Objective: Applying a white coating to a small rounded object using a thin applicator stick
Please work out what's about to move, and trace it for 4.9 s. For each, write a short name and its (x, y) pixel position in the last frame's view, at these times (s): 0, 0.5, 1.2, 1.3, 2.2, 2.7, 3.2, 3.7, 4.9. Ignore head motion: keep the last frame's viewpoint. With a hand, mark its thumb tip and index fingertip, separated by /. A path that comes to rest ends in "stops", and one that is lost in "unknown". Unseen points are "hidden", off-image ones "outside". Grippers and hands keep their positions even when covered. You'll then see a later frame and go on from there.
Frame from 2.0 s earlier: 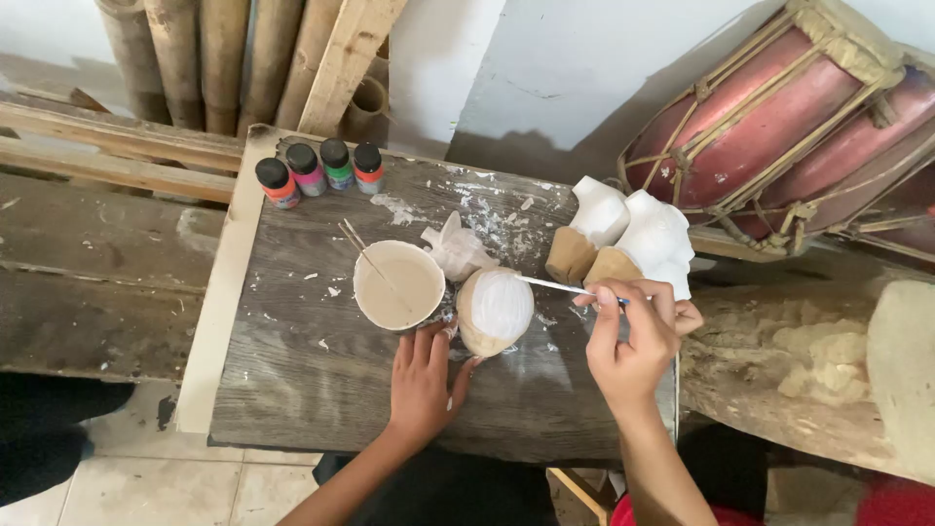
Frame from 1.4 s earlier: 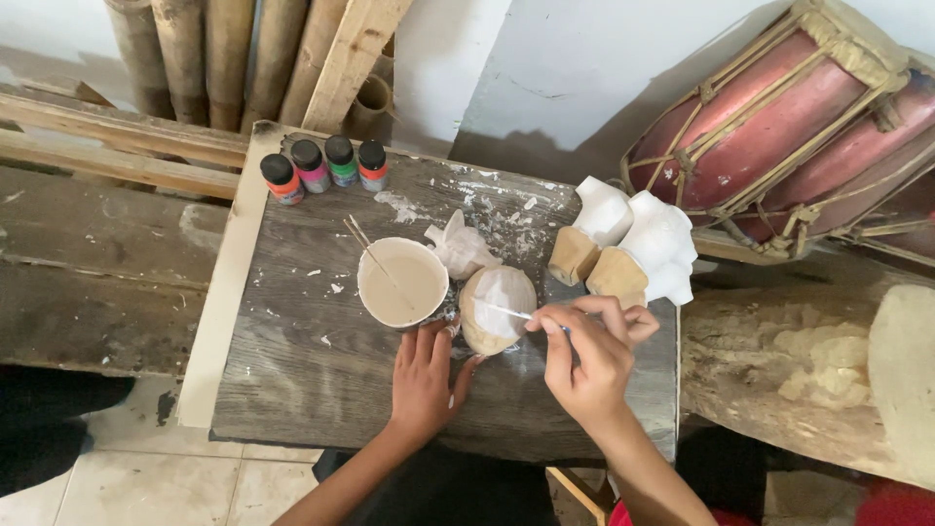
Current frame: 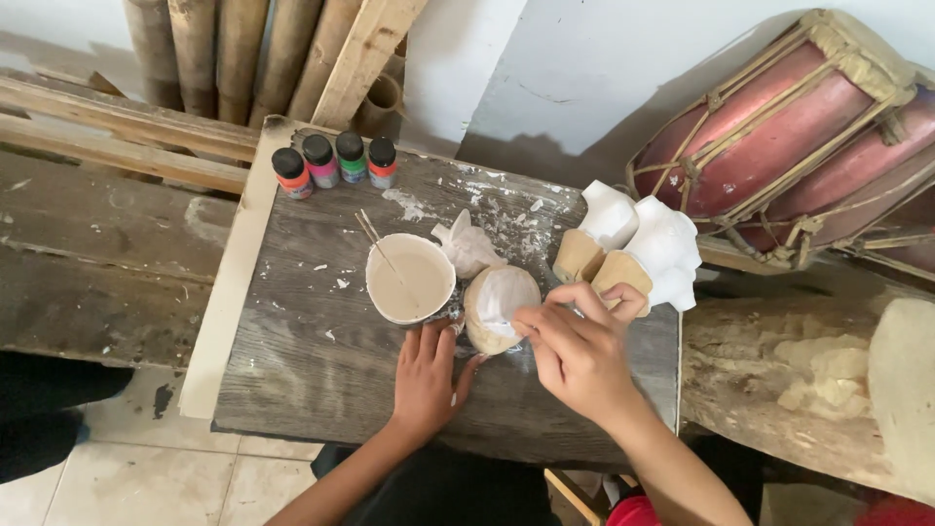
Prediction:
thin white paintbrush with blue end: (514, 323) (567, 278) (593, 370) (601, 374) (493, 315) (439, 285) (512, 279) (592, 318) (600, 351)
left hand: (480, 354)/(458, 330) (481, 356)/(458, 332) (475, 363)/(453, 341) (473, 366)/(463, 348) (456, 359)/(446, 372) (450, 360)/(444, 367) (456, 358)/(453, 366) (459, 360)/(451, 371) (452, 360)/(472, 361)
right hand: (542, 318)/(522, 330) (601, 282)/(577, 289) (636, 414)/(624, 396) (641, 419)/(628, 398) (432, 276)/(430, 274) (436, 277)/(441, 274) (575, 258)/(557, 265) (655, 317)/(642, 316) (643, 376)/(620, 366)

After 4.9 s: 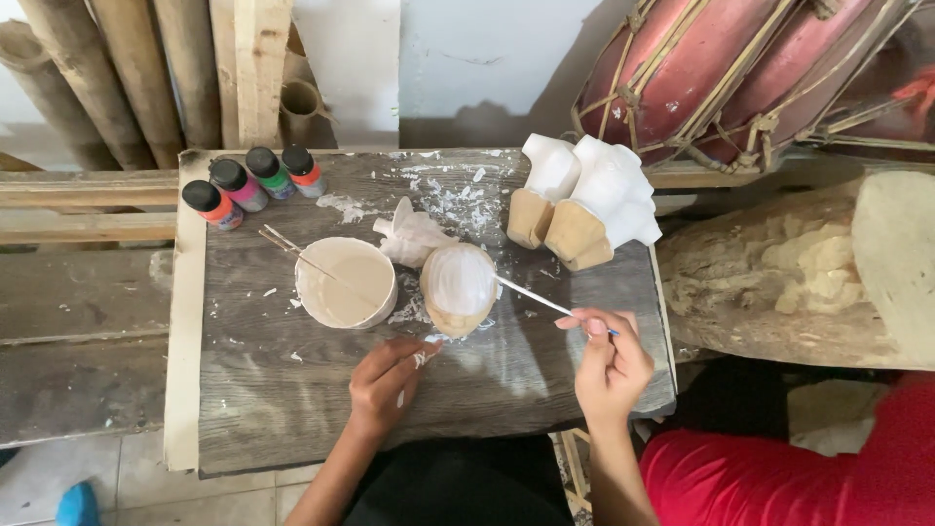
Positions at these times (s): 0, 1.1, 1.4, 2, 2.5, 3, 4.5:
thin white paintbrush with blue end: (554, 305) (552, 293) (549, 330) (546, 305) (549, 314) (537, 341) (527, 344)
left hand: (413, 351)/(433, 347) (426, 354)/(433, 352) (420, 350)/(436, 342) (423, 350)/(440, 343) (437, 354)/(436, 351) stops
right hand: (600, 321)/(577, 315) (596, 307)/(574, 299) (592, 340)/(568, 337) (588, 319)/(566, 312) (598, 334)/(577, 326) (581, 354)/(556, 351) (570, 365)/(548, 359)

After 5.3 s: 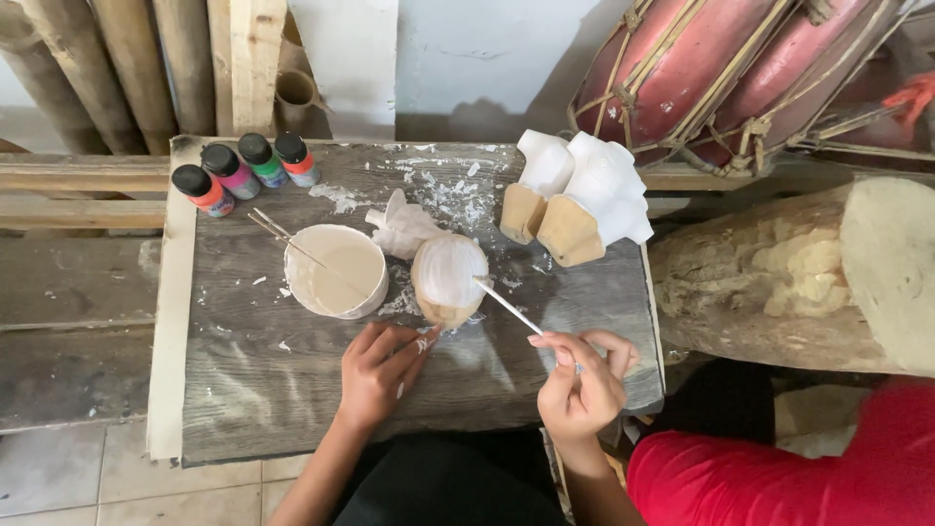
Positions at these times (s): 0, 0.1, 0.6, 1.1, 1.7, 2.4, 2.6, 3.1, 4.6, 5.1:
thin white paintbrush with blue end: (523, 319) (516, 321) (509, 340) (502, 340) (513, 339) (521, 339) (516, 338) (532, 333) (499, 332) (499, 335)
right hand: (566, 348)/(547, 337) (560, 349)/(541, 342) (546, 360)/(529, 355) (535, 357)/(519, 349) (547, 359)/(531, 351) (559, 359)/(539, 352) (554, 354)/(533, 346) (573, 347)/(552, 341) (537, 345)/(520, 340) (533, 346)/(515, 348)

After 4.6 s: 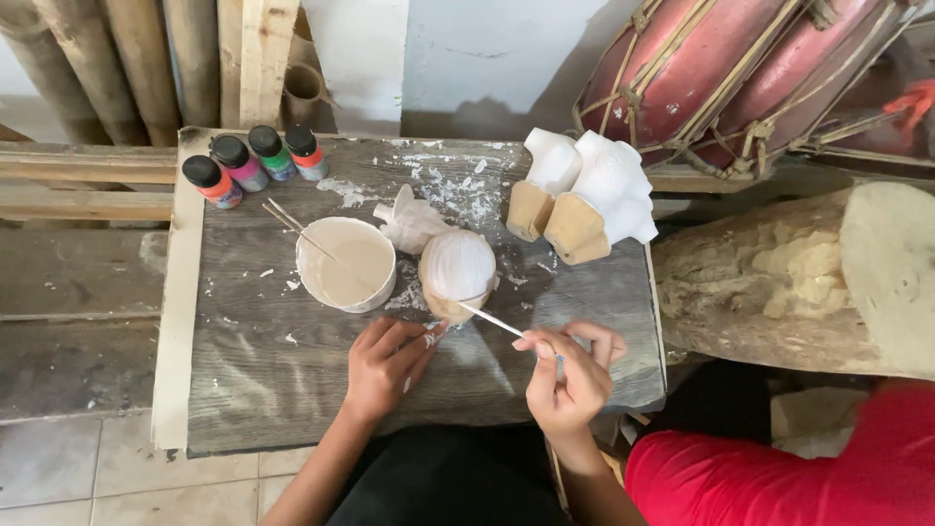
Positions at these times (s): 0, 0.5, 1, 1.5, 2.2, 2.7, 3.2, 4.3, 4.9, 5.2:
thin white paintbrush with blue end: (508, 327) (508, 330) (502, 331) (468, 279) (435, 266) (414, 259) (497, 281) (470, 335) stops
left hand: (435, 336)/(439, 329) (435, 337)/(433, 341) (433, 338)/(432, 340) (429, 338)/(432, 339) (430, 347)/(424, 358) (423, 343)/(424, 351) stops
right hand: (546, 340)/(529, 336) (543, 341)/(524, 343) (534, 341)/(517, 344) (510, 281)/(488, 280) (350, 259)/(354, 264) (440, 247)/(429, 250) (559, 270)/(539, 276) (504, 360)/(485, 355) (501, 362)/(486, 356) (494, 360)/(478, 355)

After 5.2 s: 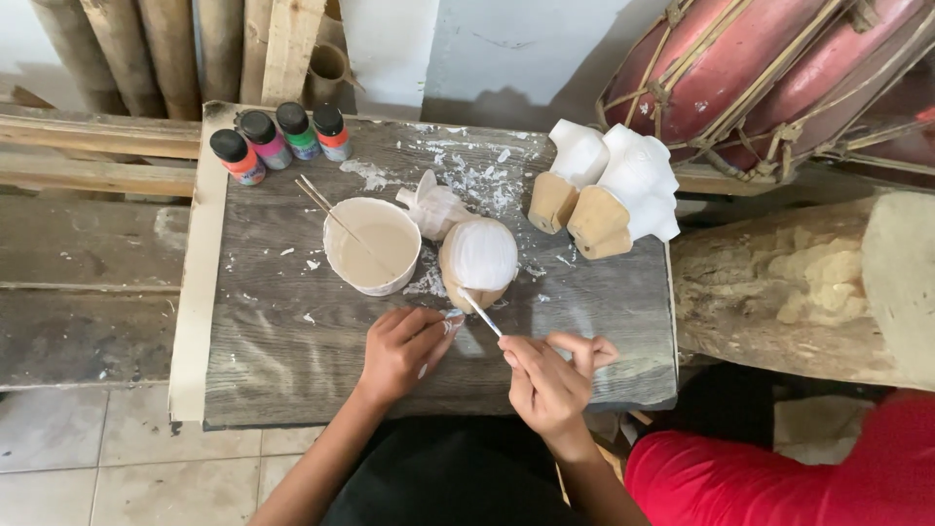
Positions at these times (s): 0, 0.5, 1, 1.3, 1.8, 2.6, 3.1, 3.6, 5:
left hand: (453, 324)/(446, 331) (463, 333)/(469, 319) (461, 333)/(455, 332) (461, 330)/(469, 318) stops
right hand: (520, 351)/(503, 345) (510, 351)/(497, 347) (504, 353)/(494, 350) (498, 355)/(489, 346) (502, 351)/(491, 344) (509, 357)/(497, 351) (509, 355)/(497, 347) (539, 358)/(517, 354) (521, 351)/(504, 349)

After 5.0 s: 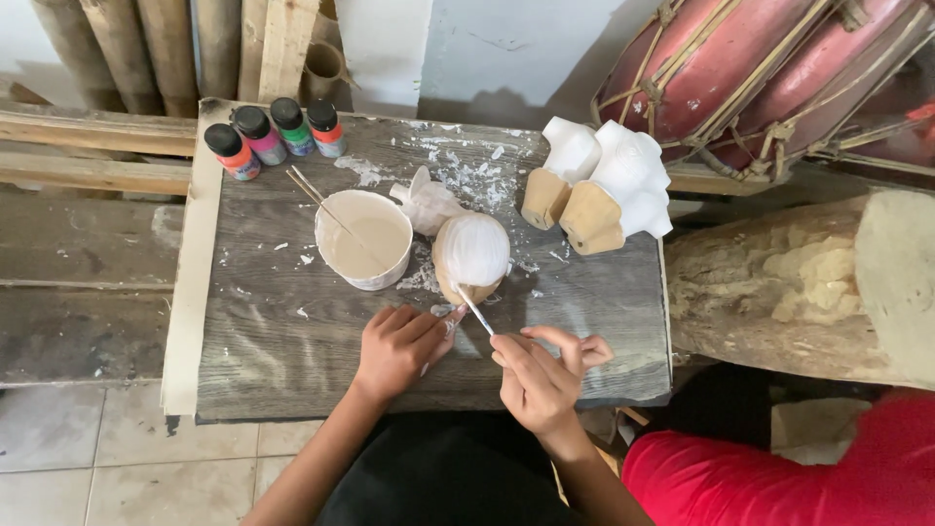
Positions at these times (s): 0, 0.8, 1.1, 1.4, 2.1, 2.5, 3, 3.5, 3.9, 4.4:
thin white paintbrush with blue end: (485, 323) (483, 323) (492, 326) (497, 325) (495, 324) (494, 323) (505, 325) (505, 326) (508, 322) (498, 326)
left hand: (455, 328)/(458, 315) (455, 328)/(460, 313) (455, 327)/(458, 318) (455, 326)/(458, 315) (454, 326)/(452, 322) (456, 328)/(439, 335) (457, 325)/(458, 314) (457, 325)/(462, 312) (454, 327)/(447, 330) (454, 326)/(448, 327)
right hand: (510, 345)/(494, 343) (501, 351)/(486, 344) (507, 347)/(496, 348) (523, 349)/(502, 350) (521, 352)/(501, 351) (517, 356)/(503, 351) (543, 354)/(516, 350) (537, 346)/(513, 347) (529, 341)/(510, 339) (519, 344)/(503, 344)

